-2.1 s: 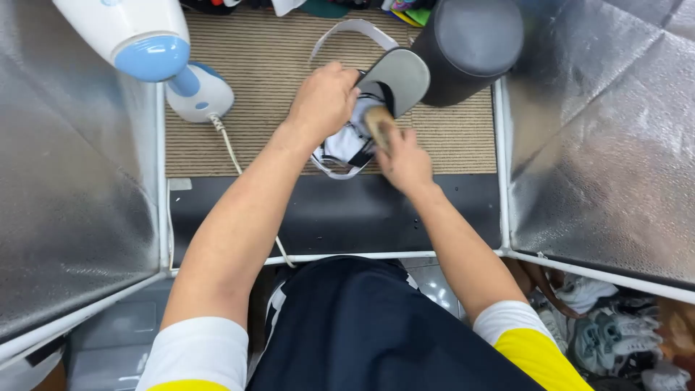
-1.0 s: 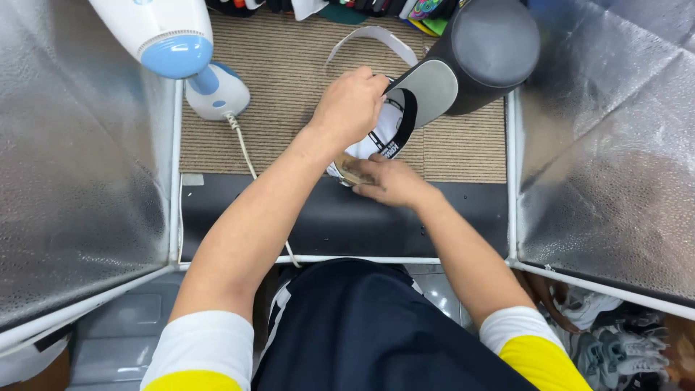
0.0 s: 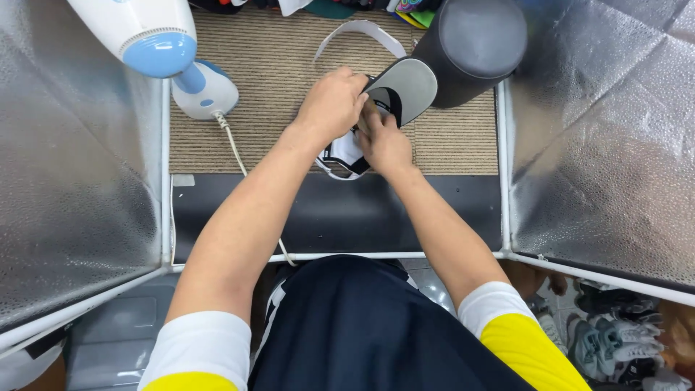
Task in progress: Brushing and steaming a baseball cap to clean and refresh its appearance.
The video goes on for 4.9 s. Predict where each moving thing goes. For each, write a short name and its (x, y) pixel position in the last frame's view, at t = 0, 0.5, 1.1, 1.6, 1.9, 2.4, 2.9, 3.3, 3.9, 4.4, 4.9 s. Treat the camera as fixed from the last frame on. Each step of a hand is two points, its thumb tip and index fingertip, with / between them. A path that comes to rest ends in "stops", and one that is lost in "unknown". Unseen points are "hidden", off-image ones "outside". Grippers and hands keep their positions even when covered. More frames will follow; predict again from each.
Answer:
white baseball cap with grey underbrim: (378, 113) (379, 115) (378, 118) (375, 115) (372, 115) (360, 110) (369, 107) (355, 108) (387, 107) (370, 114) (374, 113)
wooden bristle brush: (368, 122) (362, 151) (372, 139) (338, 173) (340, 190) (341, 149) (353, 169) (337, 169) (369, 161) (375, 135) (345, 157)
left hand: (363, 94)/(362, 88) (365, 94)/(364, 88) (362, 102)/(360, 95) (356, 100)/(353, 92) (347, 94)/(344, 86) (336, 94)/(328, 85) (343, 83)/(338, 76) (328, 88)/(321, 80) (367, 91)/(362, 87) (347, 93)/(354, 88) (358, 95)/(360, 86)
right hand: (360, 137)/(368, 111) (367, 173)/(371, 153) (374, 161)/(377, 137) (344, 194)/(341, 170) (345, 204)/(337, 180) (346, 160)/(345, 137) (358, 189)/(354, 168) (338, 183)/(339, 164) (369, 181)/(376, 158) (377, 158)/(384, 128) (342, 166)/(342, 140)

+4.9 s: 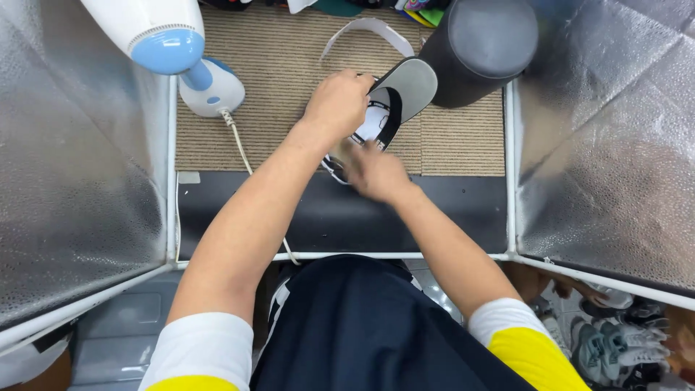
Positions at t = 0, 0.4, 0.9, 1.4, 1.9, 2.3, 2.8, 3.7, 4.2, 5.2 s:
white baseball cap with grey underbrim: (380, 115) (379, 116) (382, 113) (378, 111) (339, 97) (345, 118) (354, 108) (362, 114) (368, 109) (359, 115)
wooden bristle brush: (350, 159) (370, 160) (349, 169) (376, 139) (401, 134) (384, 89) (405, 69) (368, 126) (342, 142) (390, 123)
left hand: (364, 97)/(366, 88) (361, 97)/(365, 84) (369, 95)/(370, 86) (358, 98)/(358, 87) (318, 128)/(304, 121) (309, 164)/(282, 144) (339, 152)/(337, 147) (339, 160)/(330, 153) (332, 165)/(333, 156) (331, 121)/(299, 86)
right hand: (347, 167)/(347, 142) (373, 178)/(368, 147) (354, 187)/(348, 162) (374, 160)/(380, 139) (398, 150)/(420, 113) (386, 118)/(397, 71) (400, 98)/(423, 56) (367, 139)/(377, 127) (343, 149)/(351, 136) (389, 134)/(398, 122)

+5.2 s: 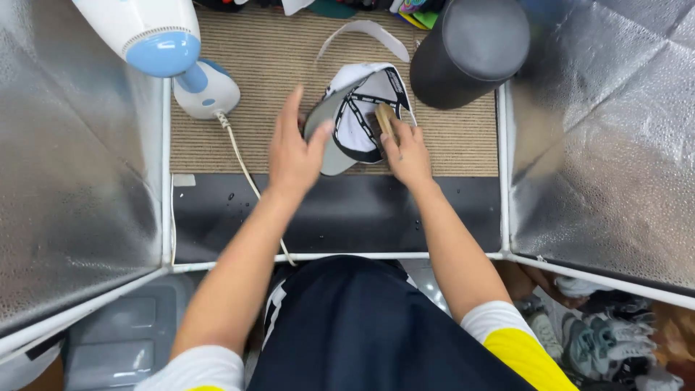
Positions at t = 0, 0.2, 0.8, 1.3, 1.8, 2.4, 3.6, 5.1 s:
white baseball cap with grey underbrim: (357, 117) (363, 120) (353, 121) (358, 120) (357, 123) (357, 130) (351, 106) (315, 133)
wooden bristle brush: (387, 125) (379, 117) (392, 134) (344, 146) (424, 124) (380, 67) (337, 179) (448, 152)
left hand: (329, 124)/(298, 88) (328, 147)/(309, 136) (316, 135)/(298, 121) (323, 144)/(313, 127) (308, 141)/(293, 127) (320, 155)/(317, 144) (320, 103)/(326, 78) (290, 178)/(284, 161)
right hand: (385, 135)/(394, 123) (380, 120)/(387, 109) (391, 150)/(398, 128) (350, 166)/(350, 151) (417, 142)/(444, 112) (376, 95)/(402, 62) (339, 184)/(335, 166) (354, 111)/(354, 92)

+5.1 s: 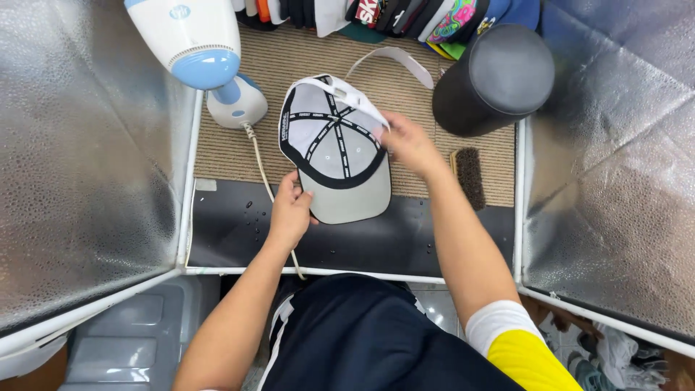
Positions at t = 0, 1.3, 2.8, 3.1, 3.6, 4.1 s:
white baseball cap with grey underbrim: (336, 149) (367, 140) (360, 143) stops
curved white cap insert strip: (392, 53) (351, 135) (357, 142) (358, 140) (373, 137) (372, 136)
left hand: (308, 190)/(302, 173) (330, 187)/(321, 165) (326, 189)/(314, 168) (326, 184)/(317, 190) (340, 139)/(346, 132) (334, 138)/(339, 141)
right hand: (376, 130)/(377, 112) (386, 137)/(382, 134) (346, 190)/(339, 162) (345, 188)/(343, 169) (347, 190)/(348, 176) (374, 171)/(375, 169)

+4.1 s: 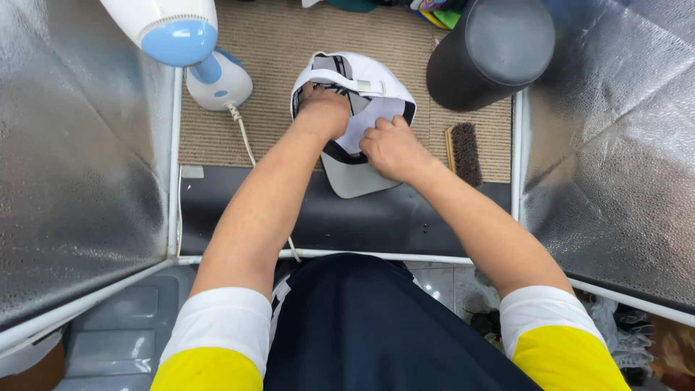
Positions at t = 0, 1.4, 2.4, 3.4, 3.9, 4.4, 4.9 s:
white baseball cap with grey underbrim: (353, 122) (356, 117) (354, 116) (364, 119) (364, 118) (366, 116) (355, 118)
curved white cap insert strip: (367, 116) (375, 120) (375, 115) (384, 129) (377, 129) (370, 133) (359, 136)
left hand: (327, 119)/(332, 122) (351, 138)/(373, 104) (364, 136)/(384, 102) (361, 141)/(383, 111) (354, 138)/(364, 120) (356, 134)/(346, 113) (353, 139)/(337, 107)
right hand: (370, 153)/(371, 151) (380, 150)/(386, 146) (382, 135)/(386, 137) (398, 131)/(401, 131) (399, 140)/(400, 131) (398, 128)/(400, 124) (361, 151)/(368, 118)

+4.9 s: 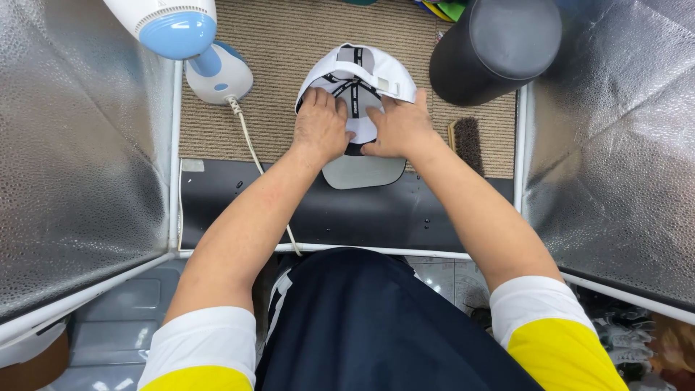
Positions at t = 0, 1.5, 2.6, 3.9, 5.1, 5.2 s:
white baseball cap with grey underbrim: (357, 112) (402, 150) (419, 198) (416, 193) (429, 212) (433, 241)
black cylindrical hat form: (495, 49) (495, 49) (495, 49) (389, 73) (378, 83) (378, 83)
left hand: (355, 133)/(339, 101) (355, 91)/(367, 71) (393, 87)/(386, 83) (355, 123)/(333, 111) (356, 161)/(354, 142) (383, 186)/(390, 143)
right hand: (363, 146)/(371, 112) (433, 132)/(432, 105) (523, 83)/(528, 82) (415, 168)/(449, 137) (440, 229)/(436, 169) (461, 259)/(438, 193)

